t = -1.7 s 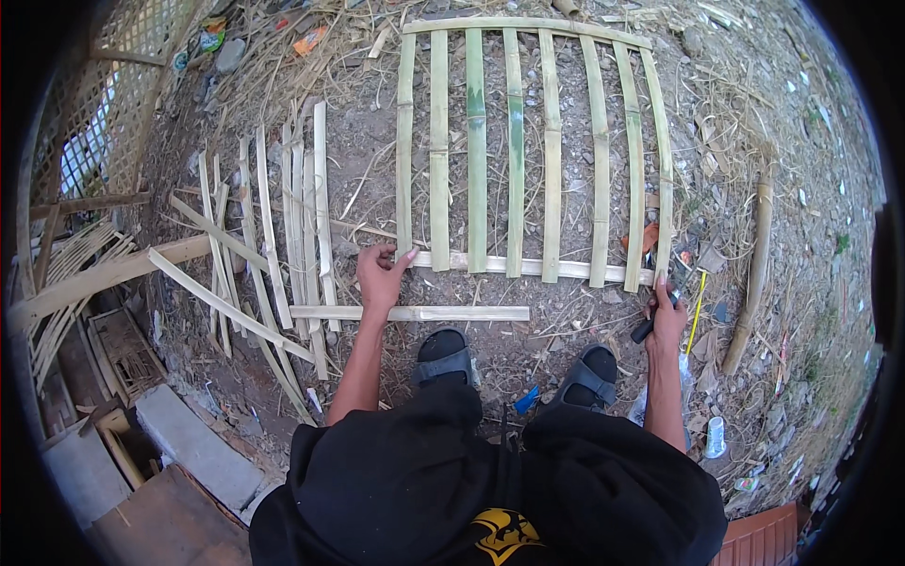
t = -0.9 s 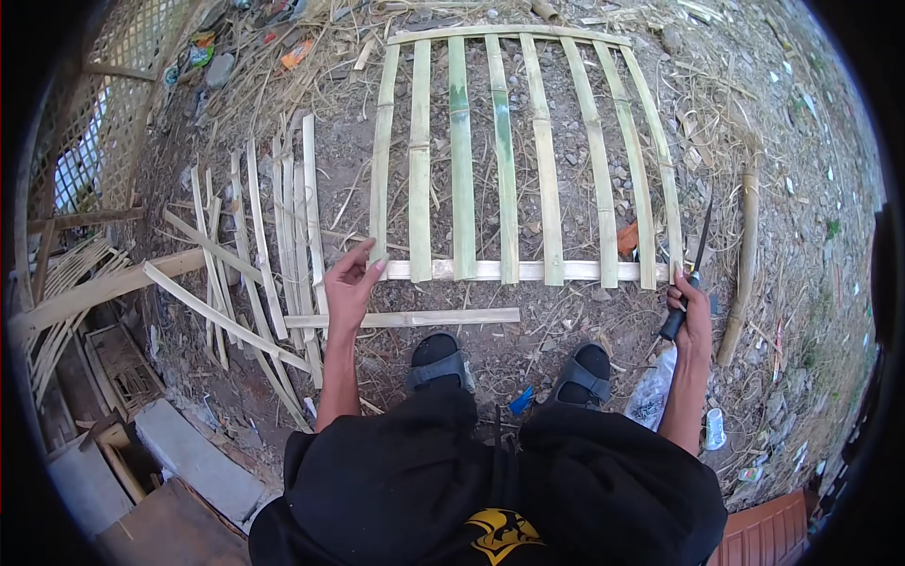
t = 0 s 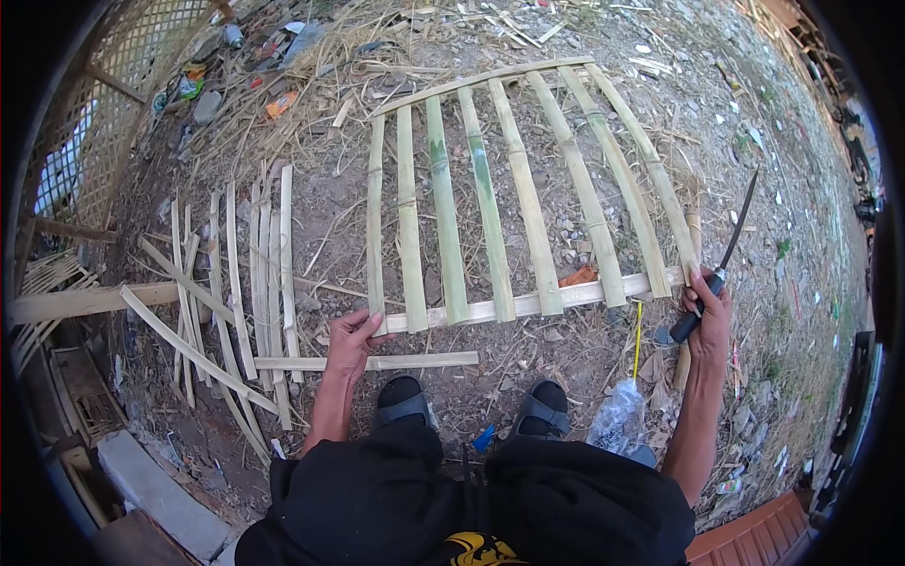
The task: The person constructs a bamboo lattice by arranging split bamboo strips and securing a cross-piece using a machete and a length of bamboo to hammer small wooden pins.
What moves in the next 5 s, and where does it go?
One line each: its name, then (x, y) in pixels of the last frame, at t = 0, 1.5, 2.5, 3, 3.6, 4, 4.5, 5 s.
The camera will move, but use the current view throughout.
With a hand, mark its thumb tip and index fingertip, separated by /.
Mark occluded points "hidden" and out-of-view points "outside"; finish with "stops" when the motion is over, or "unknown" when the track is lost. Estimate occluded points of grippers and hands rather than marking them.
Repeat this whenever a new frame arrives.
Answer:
bamboo lattice panel: (506, 195) (667, 159) (490, 212) (494, 209) (471, 206) (472, 207) (482, 214) (474, 215)
black-handled machete: (727, 258) (852, 283) (331, 368) (369, 358) (623, 264) (614, 256) (621, 284) (613, 284)
left hand: (376, 316)/(384, 310) (567, 256)/(571, 261) (399, 330)/(425, 334) (407, 354)/(418, 344) (350, 322)/(358, 318) (349, 320)/(355, 313) (348, 318)/(354, 310) (351, 316)/(352, 306)
right hand: (696, 271)/(695, 269) (844, 223)/(850, 217) (413, 374)/(389, 338) (428, 374)/(425, 341) (614, 257)/(608, 277) (595, 260)/(595, 275) (599, 287)/(599, 297) (593, 291)/(594, 304)

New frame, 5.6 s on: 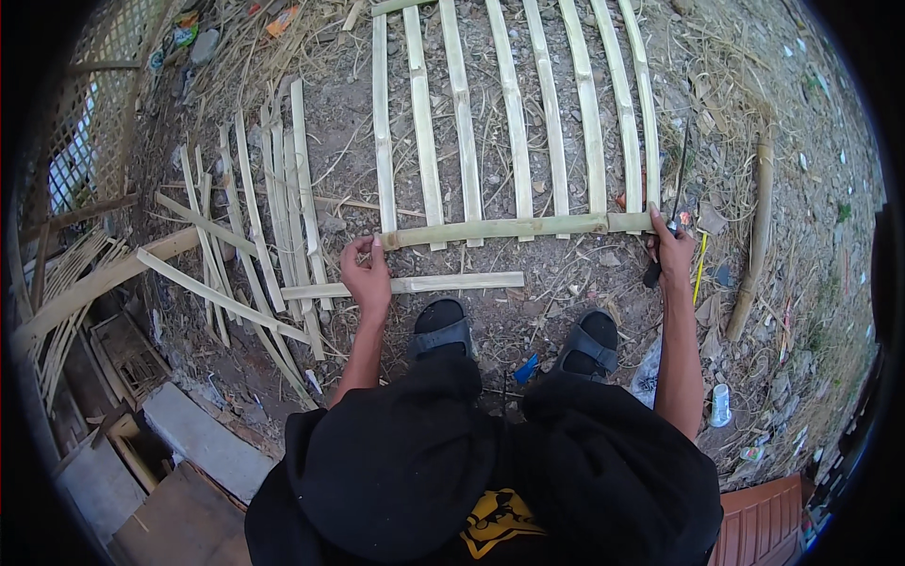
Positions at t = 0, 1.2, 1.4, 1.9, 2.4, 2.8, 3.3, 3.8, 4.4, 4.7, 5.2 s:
left hand: (382, 242)/(376, 236) (408, 246)/(416, 258) (403, 244)/(403, 252) (387, 243)/(395, 245) (393, 249)/(407, 249) (401, 252)/(412, 251) unknown

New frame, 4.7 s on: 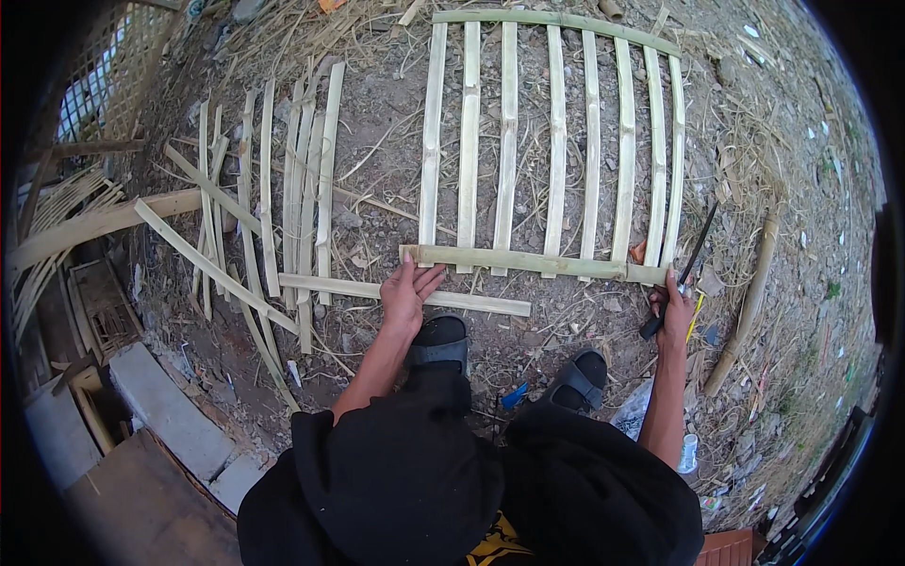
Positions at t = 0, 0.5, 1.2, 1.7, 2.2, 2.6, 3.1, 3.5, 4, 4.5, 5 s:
left hand: (406, 255)/(424, 261) (411, 255)/(418, 252) (415, 259)/(414, 251) (417, 260)/(417, 252) (406, 252)/(408, 247) (393, 244)/(394, 240) (395, 244)/(396, 238) (398, 243)/(399, 239) (393, 244)/(403, 243) stops

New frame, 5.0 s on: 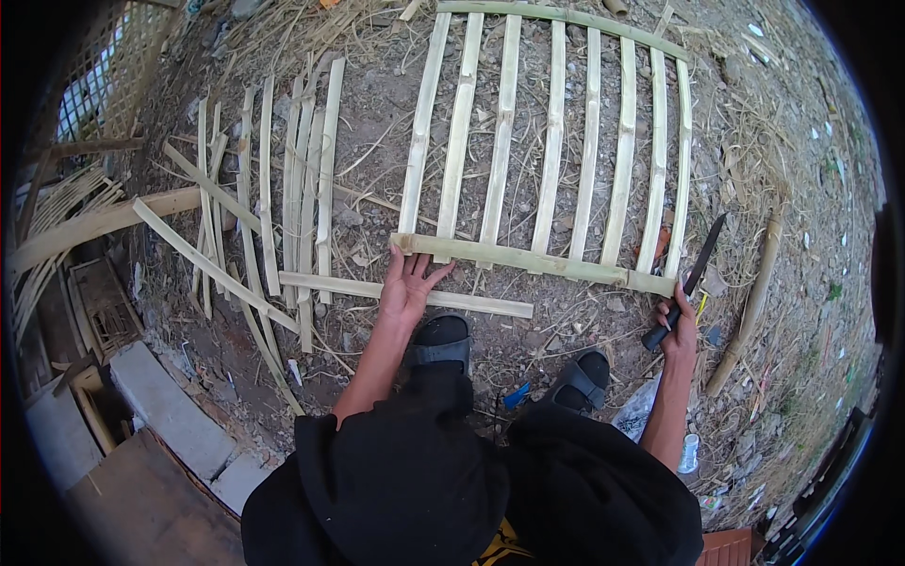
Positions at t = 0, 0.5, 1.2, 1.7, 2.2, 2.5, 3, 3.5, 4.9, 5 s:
bamboo lattice panel: (553, 134) (553, 134) (554, 135) (558, 139) (544, 138) (536, 138) (539, 139) (553, 145) (619, 167) (623, 167)
black-handled machete: (693, 280) (689, 279) (688, 281) (684, 281) (674, 301) (661, 298) (659, 303) (678, 303) (691, 339) (691, 341)
left hand: (394, 247)/(412, 238) (406, 243)/(414, 251) (407, 242)/(417, 248) (399, 240)/(406, 241) (375, 229)/(382, 230) (369, 211)/(379, 218) (378, 206)/(383, 218) (363, 211)/(369, 213) (447, 207)/(449, 206) (449, 204)/(451, 208)
right hand: (681, 285)/(673, 283) (674, 281)/(665, 285) (672, 282)/(662, 284) (667, 279)/(660, 284) (654, 300)/(645, 304) (640, 302)/(632, 307) (640, 301)/(632, 305) (650, 305)/(642, 309) (671, 335)/(668, 338) (670, 334)/(666, 339)

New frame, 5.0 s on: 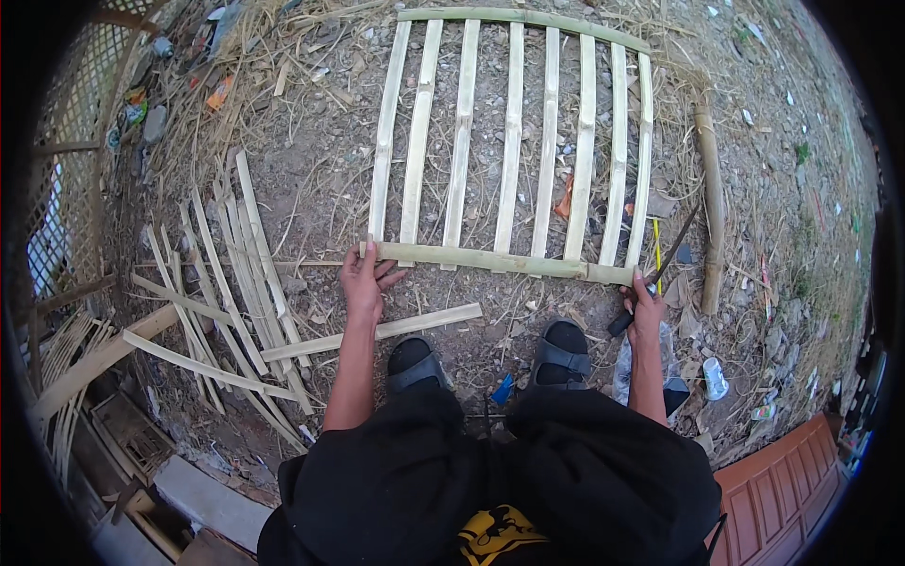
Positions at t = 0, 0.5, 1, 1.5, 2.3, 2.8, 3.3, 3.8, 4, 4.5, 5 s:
black-handled machete: (662, 269) (668, 276) (667, 274) (669, 274) (655, 295) (652, 293) (653, 295) (658, 289) (659, 287) (653, 292) (652, 293)
left hand: (368, 243)/(374, 245) (378, 259)/(376, 262) (382, 255)/(376, 258) (383, 258)/(382, 262) (395, 266)/(393, 253) (469, 300)/(465, 267) (462, 309)/(456, 274) (463, 317)/(451, 276) unknown

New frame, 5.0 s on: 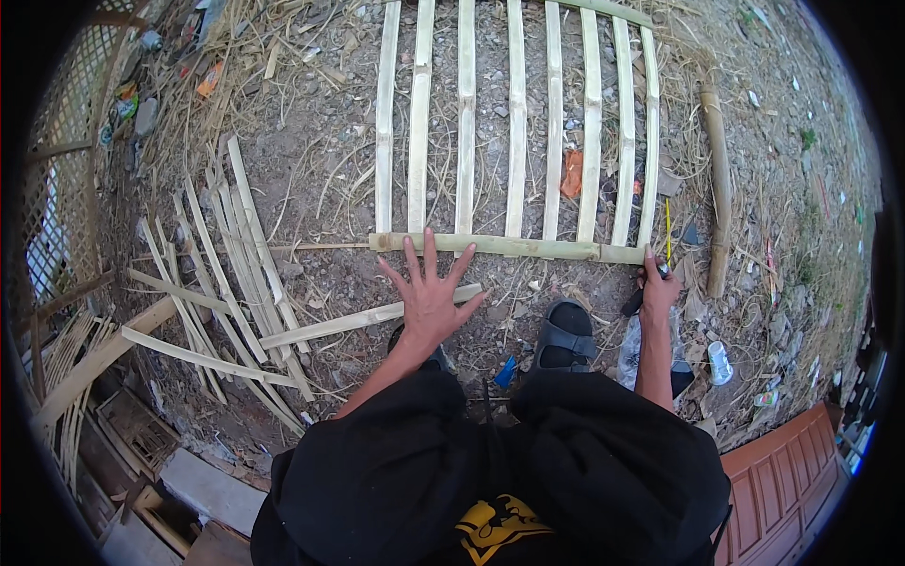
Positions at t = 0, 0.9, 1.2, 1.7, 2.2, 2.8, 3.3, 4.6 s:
black-handled machete: (659, 275) (596, 224) (524, 202) (528, 205) (533, 204) (537, 208) (486, 239) (365, 306)
right hand: (649, 251)/(646, 258) (596, 252)/(610, 271) (534, 245)/(564, 252) (536, 248)/(565, 250) (540, 247)/(572, 253) (545, 248)/(573, 257) (514, 288)/(533, 287) (649, 354)/(657, 346)

